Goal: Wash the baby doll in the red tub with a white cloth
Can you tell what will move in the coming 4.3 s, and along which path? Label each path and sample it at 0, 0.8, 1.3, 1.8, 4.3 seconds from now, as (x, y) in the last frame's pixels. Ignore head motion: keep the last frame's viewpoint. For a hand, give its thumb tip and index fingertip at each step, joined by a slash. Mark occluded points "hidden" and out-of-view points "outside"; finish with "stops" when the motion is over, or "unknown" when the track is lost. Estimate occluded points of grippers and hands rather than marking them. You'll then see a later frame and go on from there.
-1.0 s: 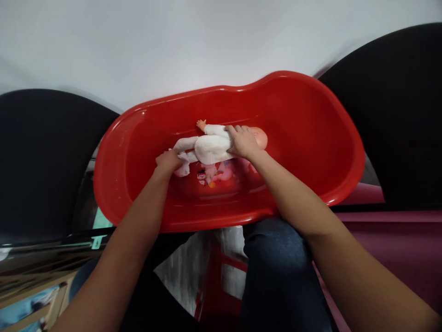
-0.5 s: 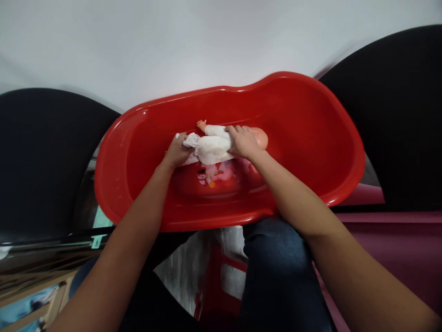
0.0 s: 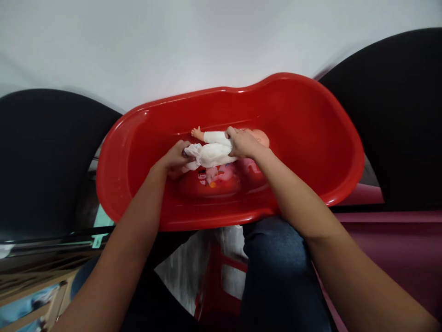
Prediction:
baby doll with white body: (218, 152) (221, 171) (223, 170) (224, 160) (232, 168)
white cloth: (192, 154) (196, 181) (199, 194) (201, 179) (228, 125)
right hand: (233, 152)/(227, 137) (243, 182)/(236, 180) (236, 192)/(231, 185) (231, 177)/(227, 169) (223, 126)/(224, 122)

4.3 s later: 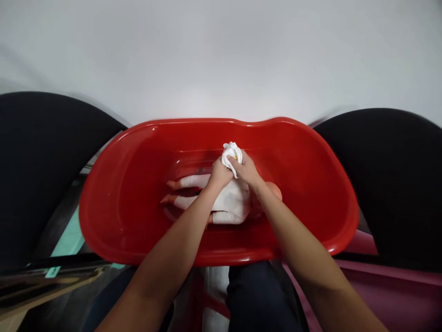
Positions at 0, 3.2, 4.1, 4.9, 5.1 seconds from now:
right hand: (228, 155)/(228, 151) (230, 153)/(233, 148) (234, 154)/(241, 158) (236, 156)/(239, 160) (235, 158)/(238, 160)

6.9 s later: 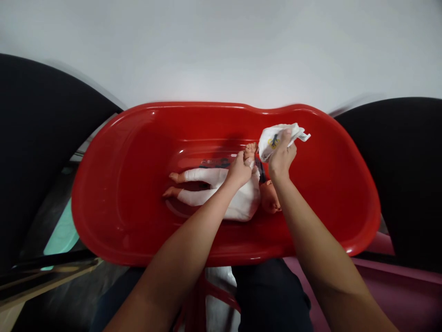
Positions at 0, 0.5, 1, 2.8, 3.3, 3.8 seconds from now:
baby doll with white body: (238, 196) (237, 195) (236, 195) hidden hidden (236, 185)
white cloth: (278, 139) (250, 146) (250, 148) (257, 143) (252, 145) (256, 144)
left hand: (249, 160)/(250, 154) (251, 166)/(255, 160) (249, 169)/(255, 166) unknown
right hand: (286, 129)/(269, 141) (245, 146)/(248, 148) (245, 147)/(249, 150) (256, 139)/(256, 140) (250, 143)/(251, 144) (261, 131)/(252, 144)

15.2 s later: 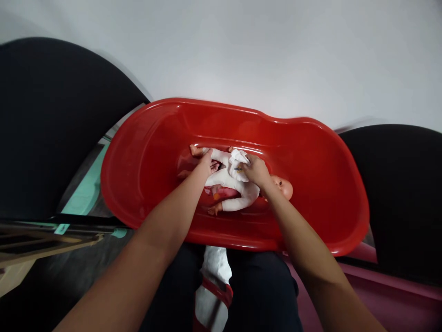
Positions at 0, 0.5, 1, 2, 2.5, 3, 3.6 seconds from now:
baby doll with white body: (235, 180) (238, 184) (237, 187) (238, 189) stops
white cloth: (239, 163) (238, 166) (241, 162) (247, 151) (259, 147) (241, 152) (247, 158)
left hand: (212, 149)/(213, 155) (218, 146)/(216, 148) (236, 158)/(233, 152) (237, 164)/(238, 153) (240, 169)/(244, 161) unknown

